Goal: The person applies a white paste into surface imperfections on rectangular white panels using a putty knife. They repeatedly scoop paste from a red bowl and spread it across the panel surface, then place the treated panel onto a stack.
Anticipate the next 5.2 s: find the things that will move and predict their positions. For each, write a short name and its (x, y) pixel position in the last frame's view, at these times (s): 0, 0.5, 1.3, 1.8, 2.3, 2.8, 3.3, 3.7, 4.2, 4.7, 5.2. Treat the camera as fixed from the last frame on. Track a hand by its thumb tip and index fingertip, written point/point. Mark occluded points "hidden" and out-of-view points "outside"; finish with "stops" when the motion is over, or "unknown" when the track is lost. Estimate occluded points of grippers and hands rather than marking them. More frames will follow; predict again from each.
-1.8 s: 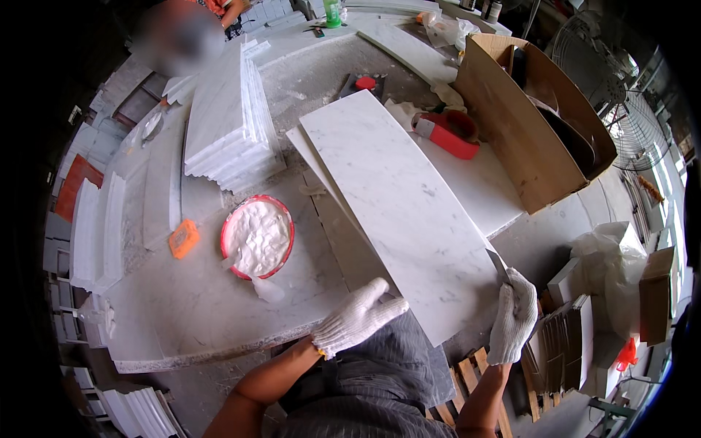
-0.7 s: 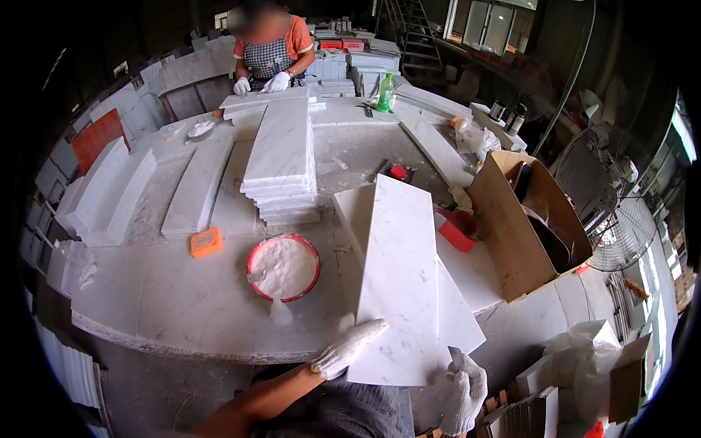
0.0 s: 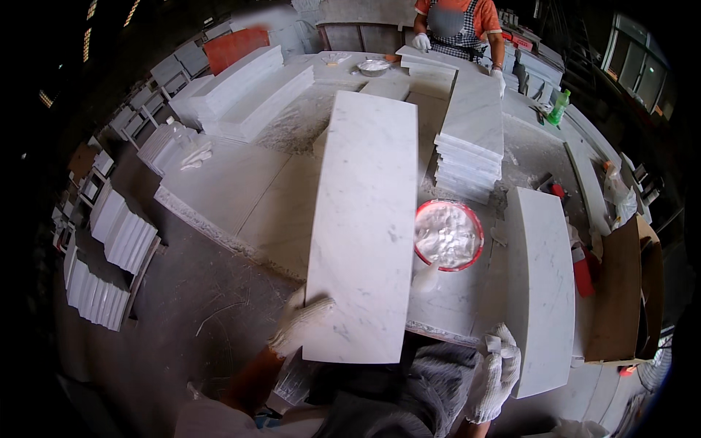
white marble panel: (364, 224) (289, 240) (298, 232) stops
metal putty knife: (482, 344) (439, 325) (462, 322) (487, 331) hidden hidden hidden (533, 325) (525, 317) (519, 315) (525, 317)
left hand: (329, 304)/(330, 290) (271, 282)/(279, 275) (284, 261)/(276, 278) (256, 274)/(256, 274) (321, 353)/(308, 333) (325, 355)/(312, 336) (327, 356)/(313, 339) (323, 357)/(310, 337) (319, 347)/(305, 332) (315, 337)/(302, 328) (370, 361)/(354, 357)
right hand: (495, 351)/(488, 344) (447, 335)/(448, 332) (471, 333)/(469, 329) (498, 333)/(496, 319) (542, 332)/(548, 318) (525, 306)/(537, 294) (528, 292)/(536, 286) (537, 318)/(541, 313) (538, 335)/(538, 331) stops

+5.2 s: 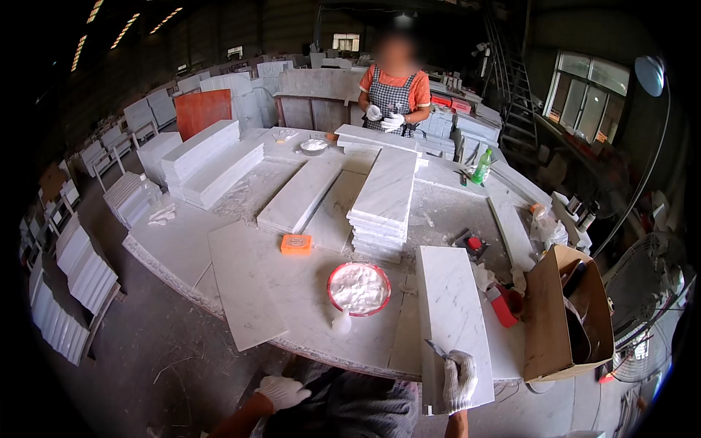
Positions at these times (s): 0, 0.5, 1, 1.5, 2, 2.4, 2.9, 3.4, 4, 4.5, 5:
metal putty knife: (437, 349) (488, 370) (510, 373) (506, 371) (545, 398) (514, 374) (387, 308) (380, 299) (375, 301) (395, 288) (472, 315)
left hand: (309, 393)/(297, 393) (421, 403)/(424, 393) (464, 368)/(483, 346) (463, 280)/(461, 257) outside (363, 367)/(365, 361) (343, 337)/(333, 312) (349, 334)/(342, 321) (349, 335)/(342, 321) (347, 336)/(341, 323) (344, 336)/(336, 323)
right hand: (451, 363)/(452, 359) (488, 382)/(483, 380) (509, 385)/(506, 382) (502, 383)/(502, 381) (531, 410)/(531, 407) (505, 387)/(507, 378) (398, 323)/(402, 314) (391, 307)/(393, 302) (387, 310)/(389, 305) (408, 299)/(408, 294) (483, 326)/(482, 323)

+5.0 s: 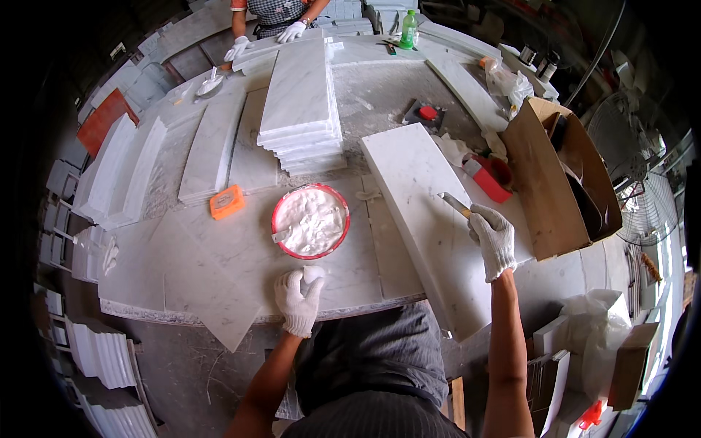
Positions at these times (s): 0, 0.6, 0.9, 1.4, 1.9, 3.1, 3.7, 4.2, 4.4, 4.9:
metal putty knife: (456, 205) (447, 206) (421, 188) (427, 188) (437, 198) (414, 203) (409, 207) (409, 193) (420, 193) (419, 194)
small translucent squeeze bottle: (312, 275) (308, 274) (291, 289) (353, 252) (382, 243) (381, 243) (381, 242) (379, 244) (383, 244) (385, 246)
left hand: (319, 282)/(303, 272) (315, 280)/(298, 273) (290, 295)/(286, 288) (349, 264)/(348, 256) (405, 264)/(402, 256) (411, 270)/(409, 259) (414, 273)/(409, 254) (411, 269)/(408, 256) stops
right hand: (474, 216)/(471, 210) (464, 219)/(465, 209) (441, 203)/(440, 188) (438, 203)/(436, 205) (451, 213)/(447, 215) (435, 223)/(416, 201) (434, 224)/(420, 205) (432, 209)/(419, 193) (437, 206)/(425, 192) (438, 207)/(429, 192)

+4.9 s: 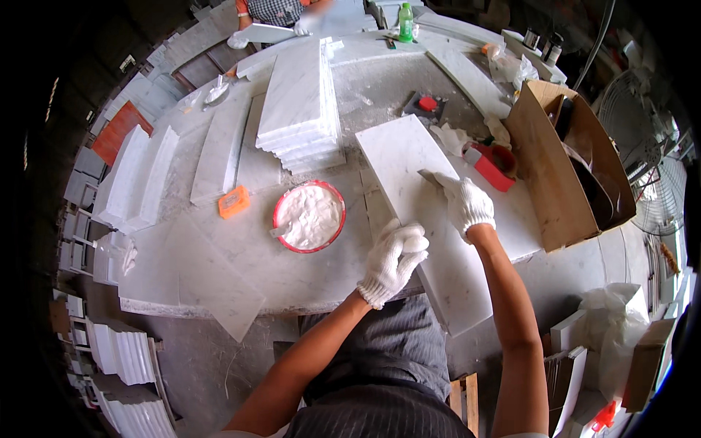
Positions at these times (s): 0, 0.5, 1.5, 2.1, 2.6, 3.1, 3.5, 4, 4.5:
metal putty knife: (432, 178) (467, 172) (484, 169) stops
small translucent squeeze bottle: (391, 229) (383, 178) (396, 179) (398, 180) (399, 180) (400, 180) (400, 180) (400, 182) (391, 181)
left hand: (421, 251)/(420, 242) (395, 194)/(391, 176) (384, 182)/(390, 164) (387, 184)/(394, 166) unknown
right hand: (450, 192)/(442, 177) (480, 198)/(478, 177) (486, 195)/(489, 177) stops

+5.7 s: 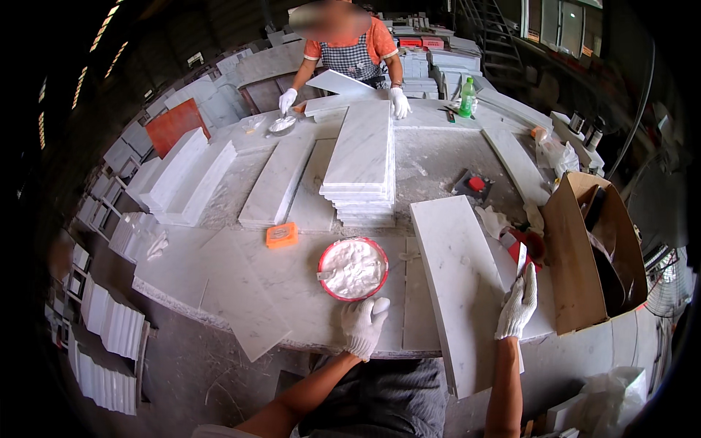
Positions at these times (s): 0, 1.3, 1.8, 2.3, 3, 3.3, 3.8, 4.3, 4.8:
small translucent squeeze bottle: (379, 307) (391, 332) (375, 316) stops
left hand: (385, 313)/(377, 303) (383, 322)/(397, 311) (384, 321)/(379, 312) (373, 319)/(365, 317) (367, 321)/(353, 309) (371, 324)/(363, 307) (462, 263)/(472, 249) (469, 329)/(485, 304) (463, 285)/(468, 254)

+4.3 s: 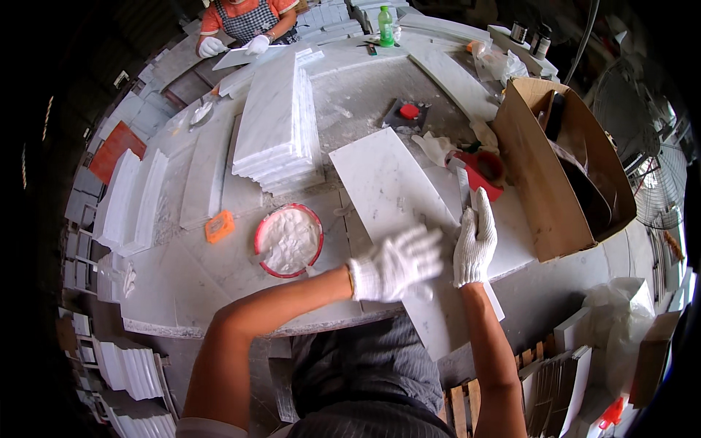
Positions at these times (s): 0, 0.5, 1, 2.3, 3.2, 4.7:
metal putty knife: (463, 186) (469, 182) (409, 190) (340, 258) (315, 247) (421, 214)
small translucent squeeze bottle: (313, 272) (313, 272) (313, 272) (313, 272) (308, 296) (312, 296)
left hand: (427, 279)/(440, 246) (411, 229)/(409, 192) (378, 156)/(365, 137) (328, 299)/(305, 289) stops
right hand: (469, 212)/(480, 191) (462, 216)/(476, 191) (429, 202)/(431, 195) (361, 277)/(359, 264) (330, 251)/(330, 243) (440, 229)/(442, 218)

